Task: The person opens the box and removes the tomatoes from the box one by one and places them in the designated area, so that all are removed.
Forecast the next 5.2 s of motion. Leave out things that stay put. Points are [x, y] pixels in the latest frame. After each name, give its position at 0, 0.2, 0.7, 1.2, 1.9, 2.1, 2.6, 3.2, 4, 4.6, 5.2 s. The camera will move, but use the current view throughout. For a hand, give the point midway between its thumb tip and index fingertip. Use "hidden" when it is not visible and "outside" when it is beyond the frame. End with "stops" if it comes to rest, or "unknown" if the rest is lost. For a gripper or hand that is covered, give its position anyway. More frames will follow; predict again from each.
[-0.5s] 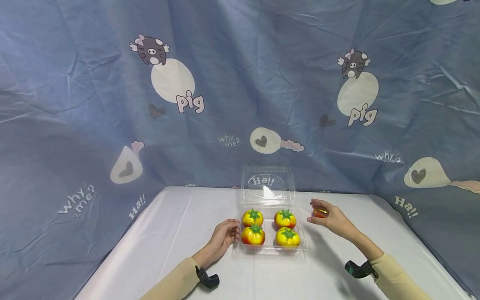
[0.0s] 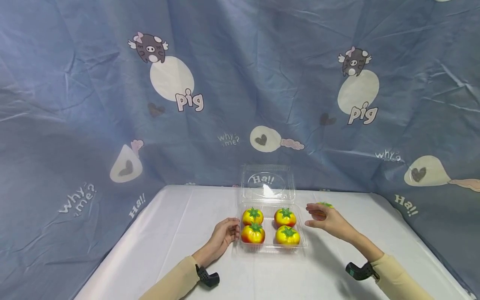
right hand: [301, 214] [297, 219] [292, 226] [288, 229] [285, 232] stops

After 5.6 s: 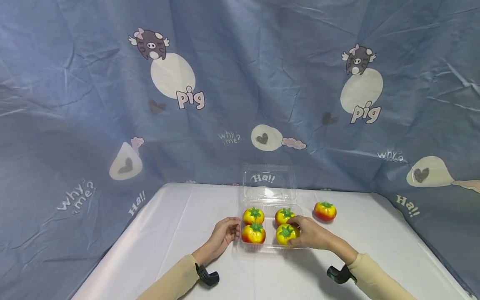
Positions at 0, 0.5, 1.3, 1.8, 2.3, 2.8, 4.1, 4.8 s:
yellow-red toy tomato: [287, 234] [288, 234] [288, 233] [287, 233] [288, 231] [292, 226] [311, 223] [322, 219]
right hand: [283, 234] [283, 234] [283, 232] [283, 230] [283, 227] [286, 223] [305, 220] [318, 215]

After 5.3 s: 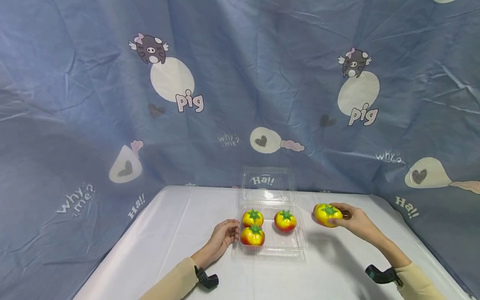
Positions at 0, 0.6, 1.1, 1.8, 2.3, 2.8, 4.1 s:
yellow-red toy tomato: [329, 216] [337, 211] [343, 209] [348, 209] [351, 210] [352, 211] [349, 217]
right hand: [324, 212] [334, 208] [339, 206] [345, 207] [348, 207] [350, 209] [348, 214]

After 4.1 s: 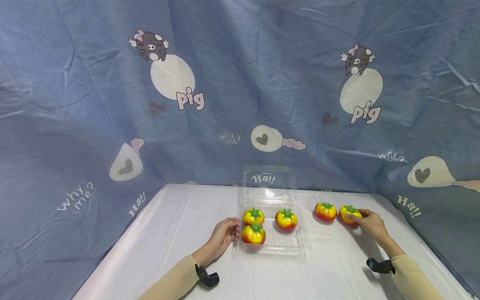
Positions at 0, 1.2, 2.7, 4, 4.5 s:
right hand: [349, 213] [349, 213] [353, 209] [346, 203] [336, 202]

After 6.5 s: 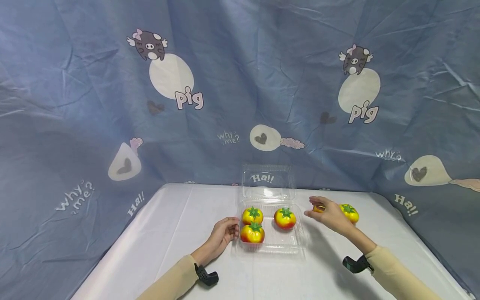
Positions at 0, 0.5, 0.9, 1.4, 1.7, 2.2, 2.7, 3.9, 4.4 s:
right hand: [302, 205] [296, 207] [290, 210] [285, 214] [284, 215] [282, 215] [280, 215] [276, 219] [274, 219]

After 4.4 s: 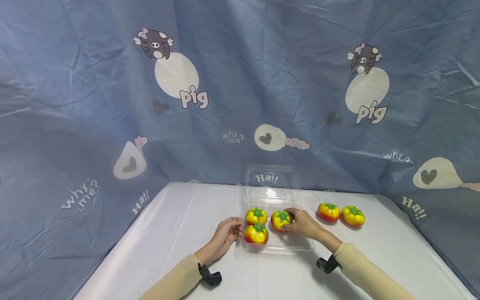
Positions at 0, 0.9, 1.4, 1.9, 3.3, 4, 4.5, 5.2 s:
yellow-red toy tomato: [282, 221] [281, 220] [282, 219] [283, 219] [288, 220] [290, 221] [298, 221] [306, 220]
right hand: [279, 220] [278, 218] [279, 217] [280, 217] [286, 218] [288, 219] [295, 218] [304, 217]

